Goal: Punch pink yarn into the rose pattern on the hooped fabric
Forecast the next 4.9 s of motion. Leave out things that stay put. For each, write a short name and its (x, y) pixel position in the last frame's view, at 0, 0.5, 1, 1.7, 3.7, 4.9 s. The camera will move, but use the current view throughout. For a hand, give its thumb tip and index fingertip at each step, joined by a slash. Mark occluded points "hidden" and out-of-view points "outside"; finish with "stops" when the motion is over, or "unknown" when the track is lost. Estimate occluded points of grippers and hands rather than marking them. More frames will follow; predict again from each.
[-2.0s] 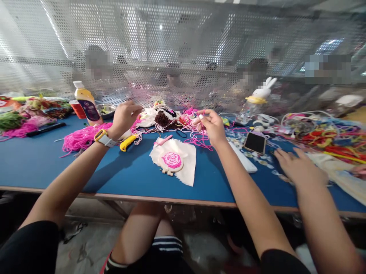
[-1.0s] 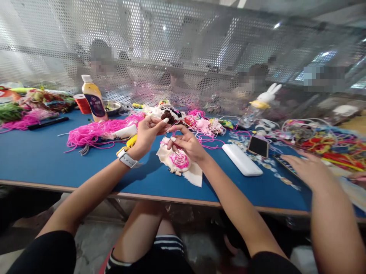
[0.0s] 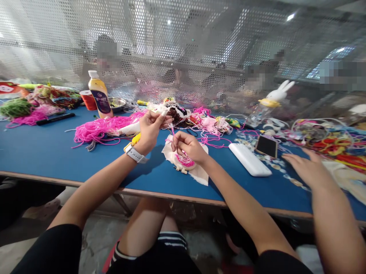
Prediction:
left hand: (167, 111)/(159, 117) (168, 113)/(165, 116) (168, 112)/(165, 116) (179, 118)/(174, 121) (174, 128)/(167, 137) (172, 133)/(173, 133)
right hand: (174, 143)/(172, 146) (172, 151)/(169, 155) (172, 151)/(170, 153) (172, 136)/(173, 142) (180, 136)/(178, 142) (183, 130)/(181, 136)

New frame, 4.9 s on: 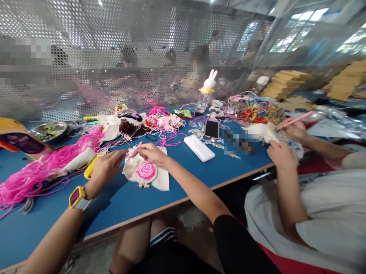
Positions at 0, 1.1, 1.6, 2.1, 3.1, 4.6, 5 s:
pink punch needle: (136, 148) (133, 149) (132, 151) (131, 150) (132, 151) (128, 153) (127, 153)
thin wire needle threader: hidden hidden hidden hidden hidden (73, 187) (62, 191)
left hand: (124, 156)/(127, 153) (125, 156)/(127, 156) (125, 156)/(127, 155) (131, 158)/(132, 152) (76, 144)/(82, 146) (122, 163)/(126, 160) (118, 162)/(121, 159)
right hand: (134, 150)/(133, 157) (133, 150)/(136, 155) (133, 152)/(135, 153) (129, 158)/(131, 156) (133, 155)/(128, 154) (128, 154)/(132, 157) (130, 157)/(132, 156)

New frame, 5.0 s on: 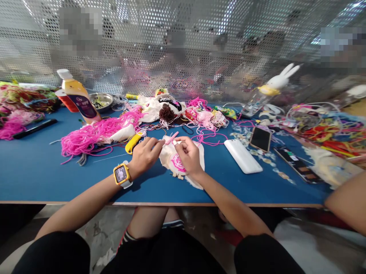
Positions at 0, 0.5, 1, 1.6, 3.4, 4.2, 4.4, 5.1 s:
pink punch needle: (172, 139) (171, 138) (171, 138) (171, 138) (228, 77) (212, 80) (205, 82) (202, 85)
thin wire needle threader: (113, 157) (125, 159) hidden hidden hidden hidden hidden hidden
pink yarn strand: (209, 138) (209, 138) (209, 138) (209, 138) (177, 123) (187, 128) (181, 124) (177, 122)
left hand: (161, 145)/(164, 143) (163, 145)/(164, 146) (158, 147)/(163, 144) (157, 147)/(164, 143) (177, 94)/(179, 95) (181, 90)/(184, 93) (181, 90)/(186, 90) (179, 93)/(183, 94)
right hand: (175, 143)/(175, 143) (172, 146)/(169, 147) (173, 148)/(171, 150) (176, 149)/(174, 152) (218, 77)/(213, 79) (209, 76)/(208, 81) (199, 79)/(200, 83) (196, 83)/(196, 83)

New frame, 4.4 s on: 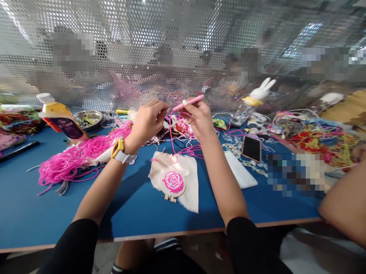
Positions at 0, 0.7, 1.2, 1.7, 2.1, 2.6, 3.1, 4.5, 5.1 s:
pink punch needle: (189, 103) (186, 105) (187, 104) (191, 102) (183, 106) (179, 110) (169, 138) (195, 126) (175, 144)
pink yarn strand: (172, 139) (169, 138) (165, 134) (169, 135) (168, 138) (209, 96) (188, 152) (201, 150) (198, 157)
left hand: (165, 111)/(171, 111) (164, 113)/(168, 114) (158, 115)/(162, 120) (160, 111)/(157, 112) (159, 116)/(161, 116) (159, 125)/(159, 124) (159, 114)/(157, 113) (143, 108)/(142, 109) (166, 147)/(166, 144)
right hand: (182, 101)/(184, 102) (180, 103)/(181, 102) (180, 100)/(180, 101) (184, 100)/(186, 102) (177, 105)/(181, 106) (171, 113)/(175, 111) (171, 143)/(169, 144) (194, 131)/(199, 135) (176, 146)/(180, 153)

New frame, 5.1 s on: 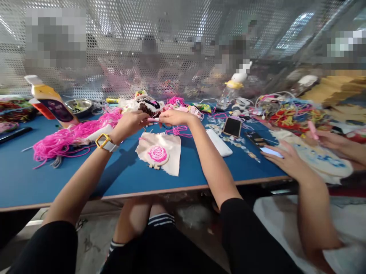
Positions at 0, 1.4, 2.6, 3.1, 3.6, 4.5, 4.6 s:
pink punch needle: (158, 119) (184, 129) hidden (163, 136) (162, 131) (156, 133) (156, 132)
pink yarn strand: (178, 131) (174, 135) (179, 132) (165, 131) (182, 138) (188, 136) (188, 135)
left hand: (149, 122)/(150, 121) (130, 122)/(131, 123) (69, 104)/(83, 107) (156, 135)/(155, 140) (152, 133)/(155, 139) (147, 131)/(147, 140) (147, 132)/(147, 141)
right hand: (157, 120)/(162, 127) (180, 122)/(186, 131) unknown

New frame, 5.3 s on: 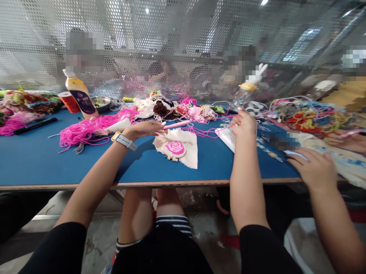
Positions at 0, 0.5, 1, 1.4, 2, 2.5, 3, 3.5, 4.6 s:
pink punch needle: (177, 125) (175, 113) (186, 129) (184, 128) (186, 128) (187, 122) (188, 124) (190, 123) (185, 127)
pink yarn strand: (205, 132) (201, 129) (202, 135) (205, 138) (205, 135) (212, 136) (216, 138) (217, 138) (213, 131)
left hand: (165, 130)/(166, 132) (165, 120)/(167, 124) (179, 129)/(177, 137) (177, 127)/(175, 135) (178, 130)/(177, 135) (178, 126)/(181, 130) (178, 135)/(179, 128) (178, 132)/(174, 137) (185, 126)/(180, 123)
right hand: (236, 106)/(242, 110) (220, 108)/(225, 112) (192, 112)/(189, 121) (188, 122)/(198, 132) (199, 111)/(203, 117) (182, 114)/(181, 124) (189, 112)/(191, 121) (190, 112)/(192, 120) (184, 117)/(182, 118)

